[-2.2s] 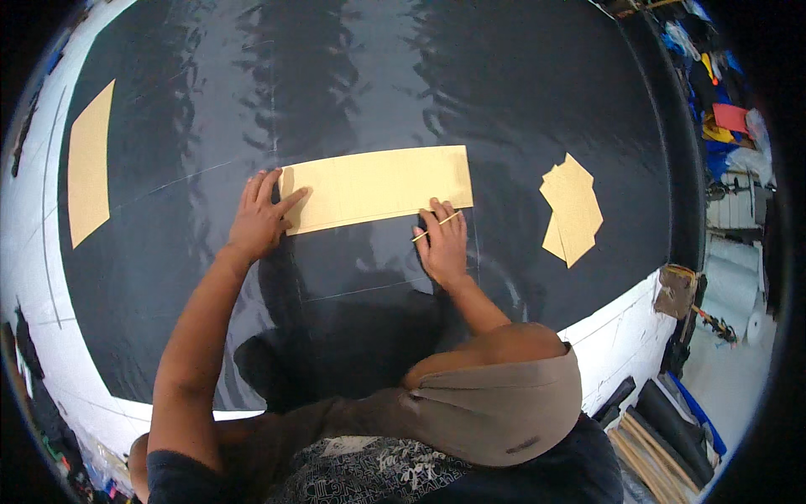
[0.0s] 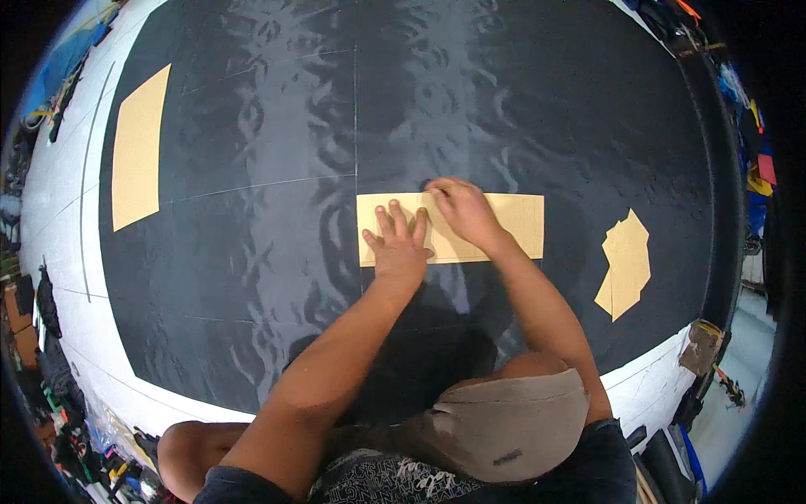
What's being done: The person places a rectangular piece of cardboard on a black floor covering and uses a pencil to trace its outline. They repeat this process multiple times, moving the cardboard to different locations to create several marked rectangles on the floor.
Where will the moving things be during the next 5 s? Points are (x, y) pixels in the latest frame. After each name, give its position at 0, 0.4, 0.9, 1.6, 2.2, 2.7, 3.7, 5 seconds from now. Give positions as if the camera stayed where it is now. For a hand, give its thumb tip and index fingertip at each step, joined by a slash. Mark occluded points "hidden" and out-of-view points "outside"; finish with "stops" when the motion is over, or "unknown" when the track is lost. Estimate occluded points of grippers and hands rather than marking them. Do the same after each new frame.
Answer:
rectangular yellow cardboard template: (451, 228) (451, 226) (453, 222) (450, 219) (408, 197) (439, 185) (450, 162) (452, 162)
thin yellow pencil: (440, 189) (541, 198) (545, 196) (539, 244) (546, 255) (536, 234) (514, 194) (498, 210)
left hand: (429, 253)/(419, 210) (422, 253)/(429, 207) (430, 225)/(474, 204) (430, 223)/(472, 206) (425, 220)/(406, 169) (415, 206)/(399, 187) (426, 194)/(421, 172) (411, 194)/(404, 172)
right hand: (436, 191)/(430, 187) (530, 196)/(528, 195) (544, 196)/(540, 196) (537, 248)/(541, 245) (544, 264)/(542, 257) (466, 237)/(473, 217) (499, 196)/(502, 177) (479, 216)/(491, 194)

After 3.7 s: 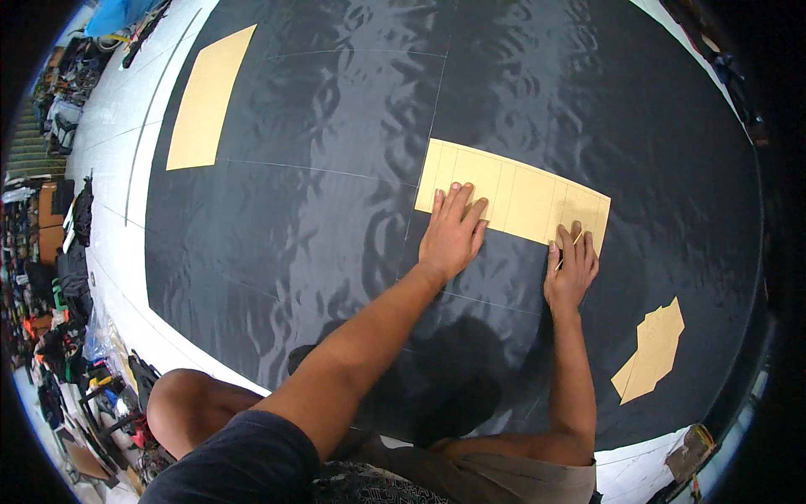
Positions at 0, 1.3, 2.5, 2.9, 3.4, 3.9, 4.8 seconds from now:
thin yellow pencil: (569, 249) (549, 261) (561, 268) (567, 261) (474, 140) (456, 140) (619, 202)
left hand: (483, 224)/(484, 201) (468, 219)/(468, 195) (487, 226)/(483, 199) (493, 225)/(492, 186) (489, 218)/(492, 190) (490, 222)/(483, 197) (476, 216)/(500, 171)
right hand: (555, 247)/(563, 228) (528, 262)/(547, 243) (541, 266)/(558, 248) (552, 263)/(564, 246) (471, 139)/(467, 136) (448, 140)/(450, 137) (613, 194)/(609, 197)

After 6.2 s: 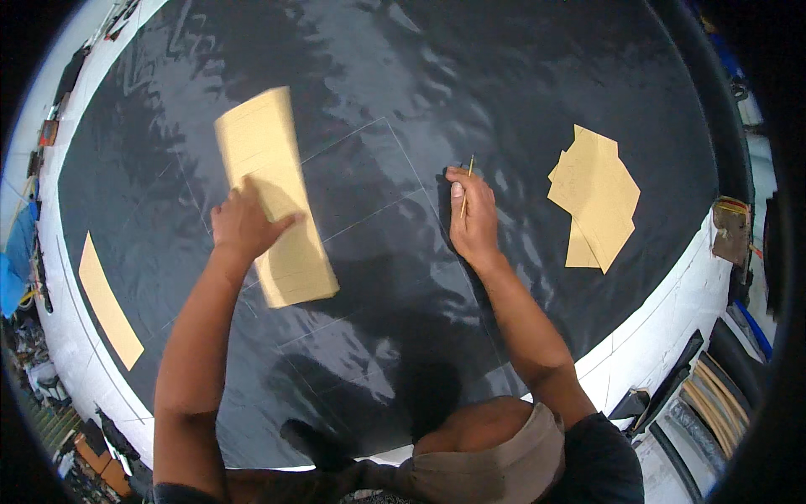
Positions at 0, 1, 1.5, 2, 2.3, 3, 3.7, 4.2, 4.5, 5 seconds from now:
rectangular yellow cardboard template: (275, 199) (264, 205) (264, 205) (264, 205) (264, 205) (281, 165) (275, 134) (280, 142) (279, 155) (276, 150)
thin yellow pencil: (467, 186) (542, 269) (483, 388) (465, 286) (413, 234) (446, 157) (363, 118) (380, 122) (391, 128) (388, 121)
left hand: (292, 221)/(252, 182) (193, 246)/(191, 231) (214, 196)/(212, 188) (187, 190)/(183, 176) (192, 194)/(189, 185) (306, 240)/(302, 185) (256, 244)/(249, 203) (288, 190)/(259, 171) (277, 198)/(257, 184) (269, 190)/(249, 182)
right hand: (454, 185)/(450, 177) (524, 271)/(526, 249) (463, 398)/(470, 393) (442, 302)/(450, 298) (400, 259)/(407, 251) (443, 203)/(445, 182) (353, 142)/(347, 125) (363, 138)/(357, 120) (375, 142)/(371, 122) (370, 139)/(366, 118)

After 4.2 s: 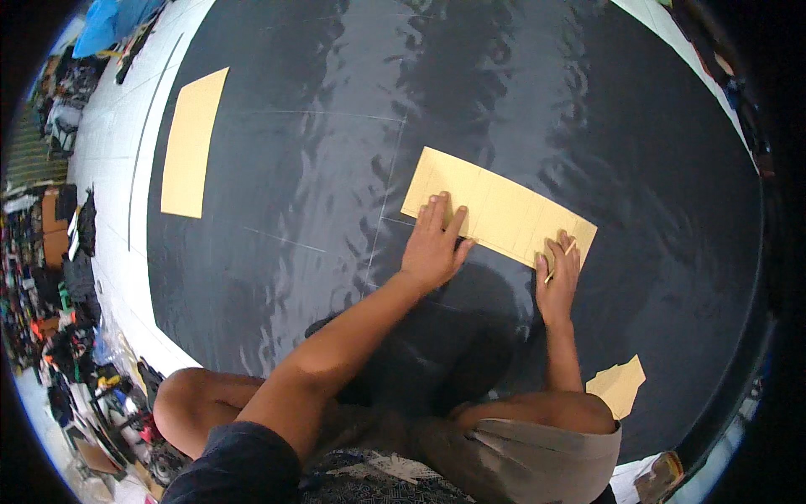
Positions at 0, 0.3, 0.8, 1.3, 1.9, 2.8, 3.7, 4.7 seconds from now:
thin yellow pencil: (560, 261) (560, 269) (563, 261) (572, 264) (589, 262) (593, 268) (595, 267) (427, 154)
left hand: (471, 244)/(463, 208) (457, 240)/(451, 213) (455, 226)/(445, 203) (457, 232)/(433, 200) (454, 231)/(429, 199) (464, 234)/(438, 199) (465, 234)/(438, 198) (465, 239)/(444, 189)
right hand: (541, 258)/(549, 243) (544, 265)/(553, 250) (542, 259)/(552, 242) (551, 260)/(562, 243) (564, 259)/(577, 246) (570, 263)/(583, 251) (571, 264)/(583, 252) (417, 154)/(420, 151)

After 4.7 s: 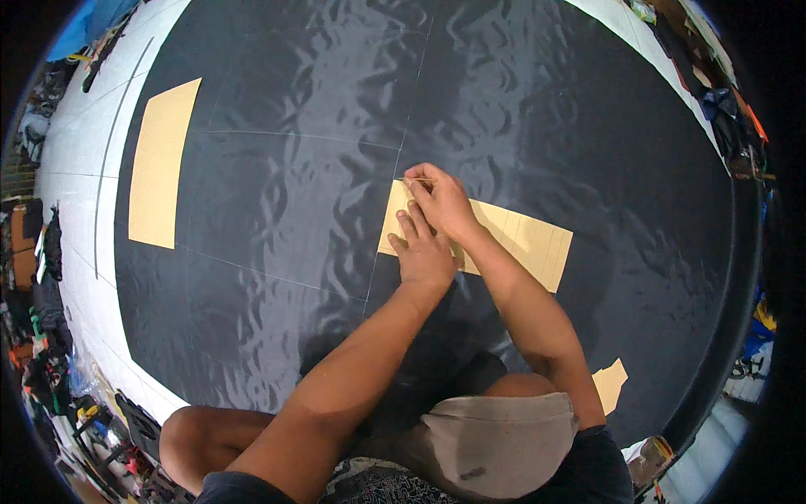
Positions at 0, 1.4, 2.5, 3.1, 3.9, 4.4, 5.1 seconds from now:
rectangular yellow cardboard template: (479, 236) (471, 232) (438, 184) (491, 164) (494, 170) stops
thin yellow pencil: (418, 179) (575, 239) (524, 296) (586, 225) (585, 225) (587, 228) (591, 229)
left hand: (455, 263)/(432, 213) (441, 249)/(482, 206) (444, 188)/(401, 178) (469, 197)/(457, 174) (471, 201)/(463, 178) (471, 188)/(455, 163) (475, 193)/(458, 167)
right hand: (408, 179)/(410, 175) (571, 234)/(569, 235) (517, 302)/(517, 289) (567, 222)/(573, 210) (563, 223)/(573, 212) (568, 225)/(577, 216) (571, 227)/(580, 219)

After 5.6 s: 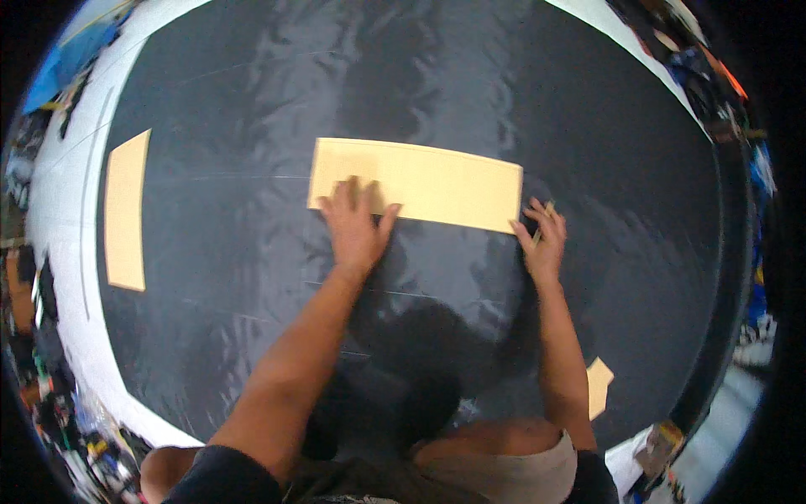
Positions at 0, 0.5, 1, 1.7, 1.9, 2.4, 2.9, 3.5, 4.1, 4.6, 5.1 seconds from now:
rectangular yellow cardboard template: (417, 183) (422, 183) (419, 185) (422, 185) (417, 189) (421, 187) (423, 186) (418, 172) (416, 116) (427, 118) (427, 119)
thin yellow pencil: (543, 222) (557, 222) (372, 136) (375, 139) (470, 158) (544, 178) (529, 178) (556, 238) (491, 174) (539, 164) (544, 166)
left hand: (400, 210)/(375, 185) (406, 213)/(376, 176) (412, 217)/(374, 168) (413, 219)/(381, 163) (406, 218)/(384, 161) (400, 218)/(428, 157) (399, 213)/(435, 161) (397, 197)/(402, 140) (398, 145)/(381, 133) (405, 145)/(398, 128) (409, 146)/(403, 132)
right hand: (515, 226)/(529, 214) (538, 215)/(542, 206) (363, 135)/(360, 131) (369, 141)/(371, 137) (458, 157)/(458, 155) (532, 171)/(529, 173) (526, 179)/(527, 177) (541, 246)/(541, 239) (476, 181)/(481, 163) (519, 162)/(526, 152) (519, 163)/(528, 154)

